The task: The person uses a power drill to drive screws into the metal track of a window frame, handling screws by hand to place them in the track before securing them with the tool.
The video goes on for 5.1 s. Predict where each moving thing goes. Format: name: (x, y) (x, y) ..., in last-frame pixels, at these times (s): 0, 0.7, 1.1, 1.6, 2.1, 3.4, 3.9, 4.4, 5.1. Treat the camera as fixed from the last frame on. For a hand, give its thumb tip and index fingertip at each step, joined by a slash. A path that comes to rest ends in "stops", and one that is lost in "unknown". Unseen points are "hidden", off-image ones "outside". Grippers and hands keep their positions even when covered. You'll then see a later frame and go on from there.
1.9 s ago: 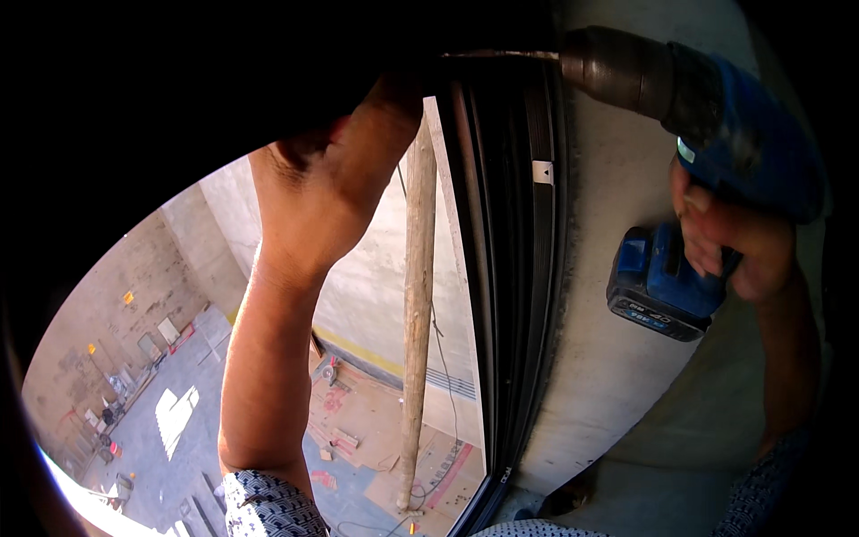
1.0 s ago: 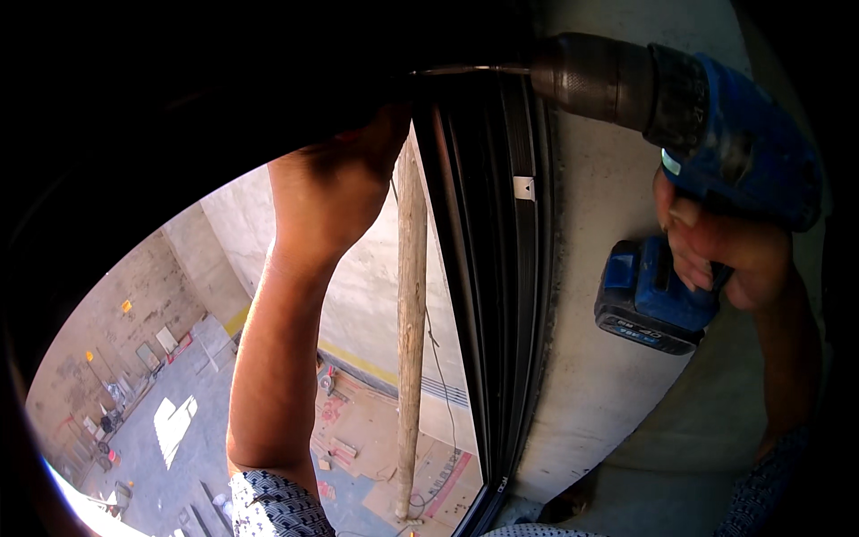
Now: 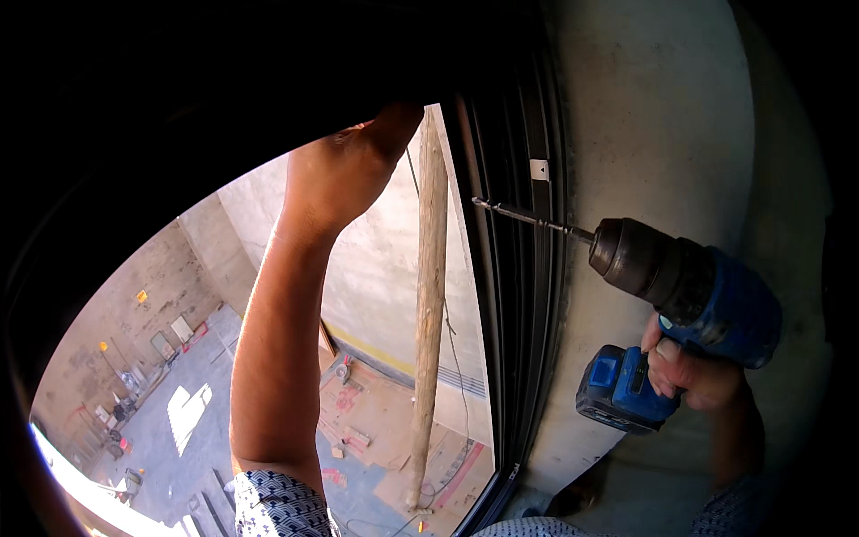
blue cordless power drill: (682, 306) (552, 476) (493, 469) (445, 449) (423, 472) (391, 532) (383, 535) outside (417, 528)
left hand: (416, 99)/(419, 95) (436, 431)/(438, 431) (445, 478)/(448, 475) (421, 507)/(422, 502) (400, 526)/(401, 516) outside outside outside outside
right hand: (657, 353)/(653, 339) (534, 498)/(538, 492) (488, 489)/(493, 484) (449, 468)/(450, 463) (430, 491)/(428, 487) outside outside outside outside

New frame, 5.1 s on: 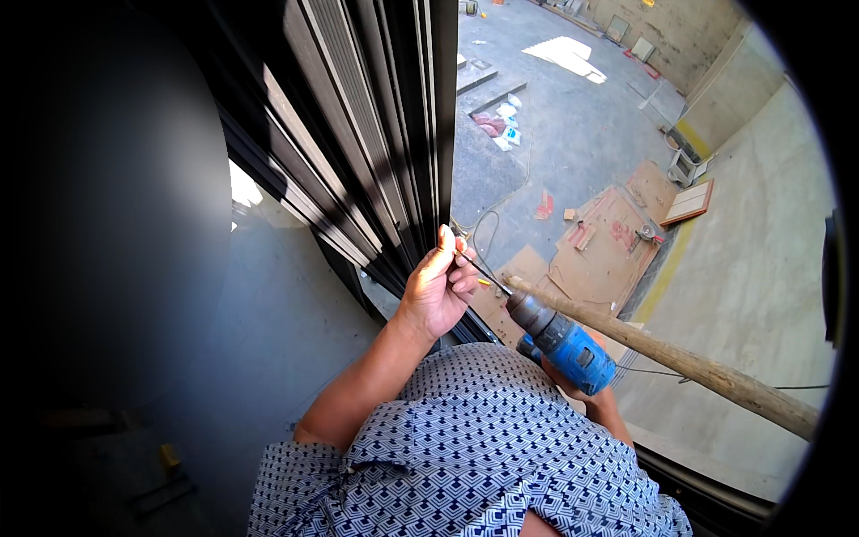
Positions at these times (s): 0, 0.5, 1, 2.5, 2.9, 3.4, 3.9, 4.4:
blue cordless power drill: (566, 348) (562, 351) (569, 347) (552, 291) (548, 289) (536, 288) (549, 311) (552, 330)
small metal screw: hidden hidden hidden (577, 182) (578, 199) (568, 190) (617, 228) (622, 269)
left hand: (440, 230)/(460, 247) (448, 240)/(463, 260) (468, 232)/(500, 249) (523, 340)/(524, 293) (531, 336)/(525, 307) (531, 327)/(524, 302) (530, 331)/(537, 303) (531, 342)/(544, 315)
right hand: (542, 363)/(550, 350) (540, 365)/(548, 354) (546, 356)/(553, 355) (514, 331)/(534, 294) (512, 330)/(533, 290) (553, 317)/(532, 276) (541, 275)/(501, 270) (542, 286)/(517, 283)

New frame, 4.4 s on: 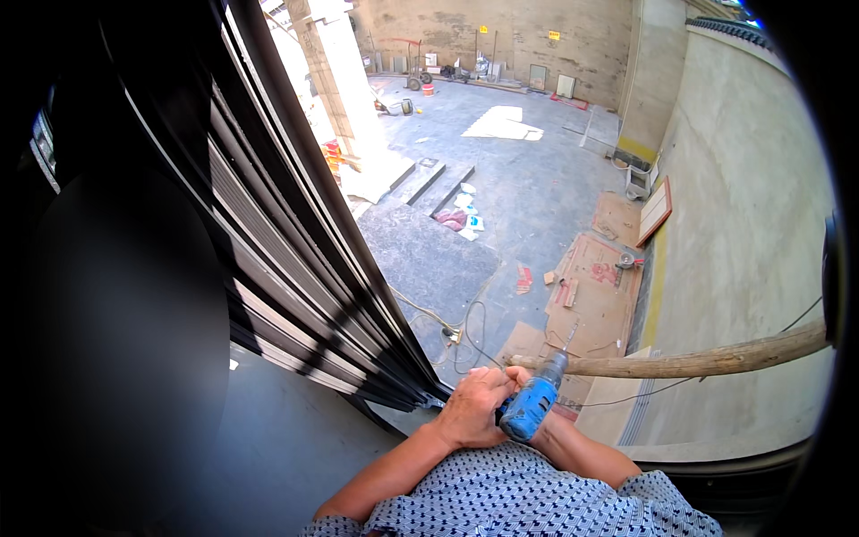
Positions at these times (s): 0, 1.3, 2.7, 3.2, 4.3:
blue cordless power drill: (532, 401) (498, 393) (411, 410) (322, 412) (87, 387)
small metal screw: (576, 326) (581, 319) (515, 284) (491, 215) outside
left hand: (513, 418)/(516, 392) (505, 407)/(499, 383) (433, 420)/(438, 398) (331, 458)/(351, 404) (102, 447)/(158, 386)
right hand: (514, 367)/(489, 373) (514, 358)/(508, 362) (606, 171)/(590, 163) (545, 15)/outside outside

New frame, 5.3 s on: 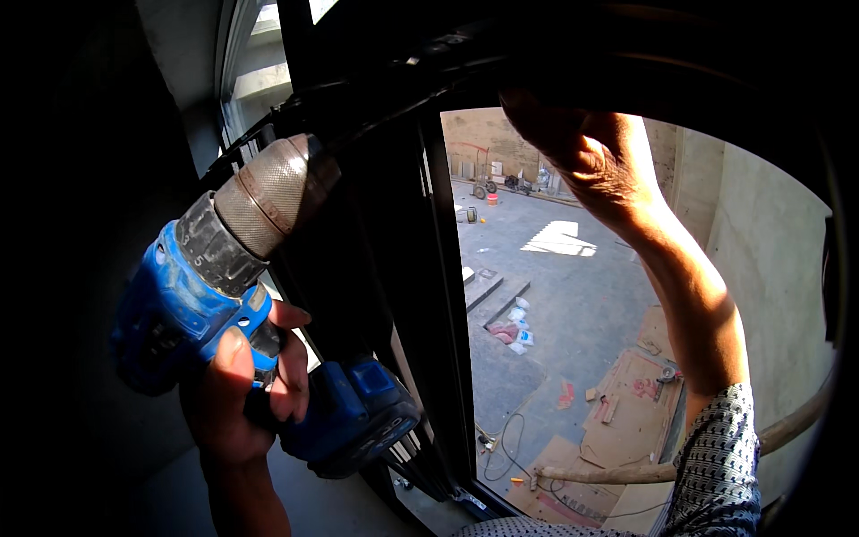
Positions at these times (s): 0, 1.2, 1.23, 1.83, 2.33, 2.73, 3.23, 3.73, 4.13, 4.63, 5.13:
blue cordless power drill: (225, 302) (213, 303) (213, 304) (206, 309) (210, 314) (209, 310) (193, 308) (202, 298) (202, 292) (206, 293) (201, 298)
left hand: (221, 327)/(299, 312) (265, 357)/(289, 342) (264, 359)/(288, 345) (266, 353)/(286, 352) (265, 355)/(286, 361) (258, 347)/(283, 357) (237, 346)/(262, 355) (242, 338)/(271, 350) (242, 332)/(269, 349) (253, 338)/(282, 358) (249, 338)/(274, 354)
right hand: (506, 111)/(497, 83) (510, 122)/(502, 112) (510, 124)/(502, 114) (513, 133)/(507, 123) (507, 133)/(501, 119) (506, 135)/(502, 118) (484, 139)/(480, 128) (521, 145)/(508, 115) (527, 148)/(512, 114) (529, 121)/(521, 97) (516, 128)/(509, 117)

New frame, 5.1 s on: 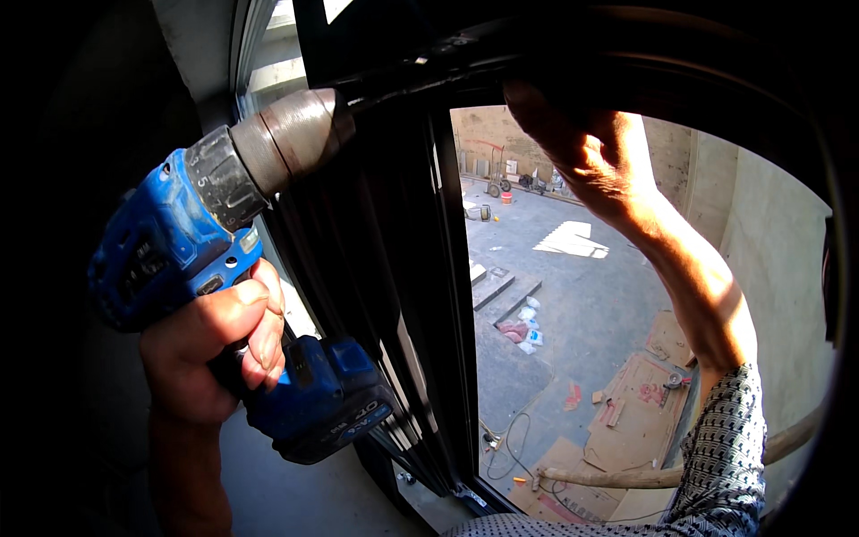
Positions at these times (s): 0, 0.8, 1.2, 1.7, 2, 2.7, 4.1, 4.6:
blue cordless power drill: (205, 242) (217, 234) (226, 239) (234, 234) (235, 234) (242, 236) (240, 226) (255, 222)
left hand: (247, 282)/(271, 302) (261, 287)/(282, 321) (273, 283)/(301, 304) (282, 277)/(305, 298) (284, 275)/(310, 288) (292, 280)/(318, 294) (301, 266)/(329, 275) (318, 258)/(342, 262)
right hand: (512, 97)/(507, 89) (512, 103)/(508, 84) (511, 97)/(504, 82) (509, 100)/(503, 82) (524, 112)/(513, 92) (506, 97)/(497, 83) (520, 73)/(520, 83) (518, 81)/(513, 83)

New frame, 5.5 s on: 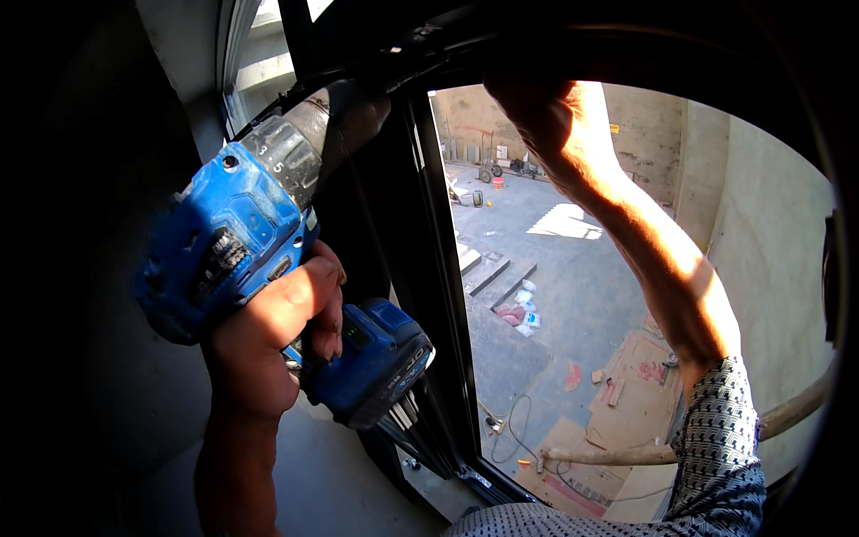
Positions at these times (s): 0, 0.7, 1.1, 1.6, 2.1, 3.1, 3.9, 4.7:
blue cordless power drill: (258, 231) (331, 410) (413, 469) (434, 488) (433, 498) (430, 503) (422, 507) (432, 491)
small metal screw: hidden hidden hidden hidden hidden (511, 446) (503, 445) (495, 426)
left hand: (317, 257)/(337, 269) (365, 429)/(372, 418) (431, 483)/(433, 474) (448, 498)/(448, 493) (448, 507)/(447, 506) (445, 513)/(442, 515) (439, 515)/(433, 517) (448, 497)/(446, 493)
right hand: (476, 73)/(486, 50) (540, 328)/(532, 333) (543, 440)/(539, 433) (527, 448)/(519, 444) (526, 441)/(514, 436) (514, 433)/(504, 427) (512, 438)/(498, 430) (480, 482)/(463, 471)

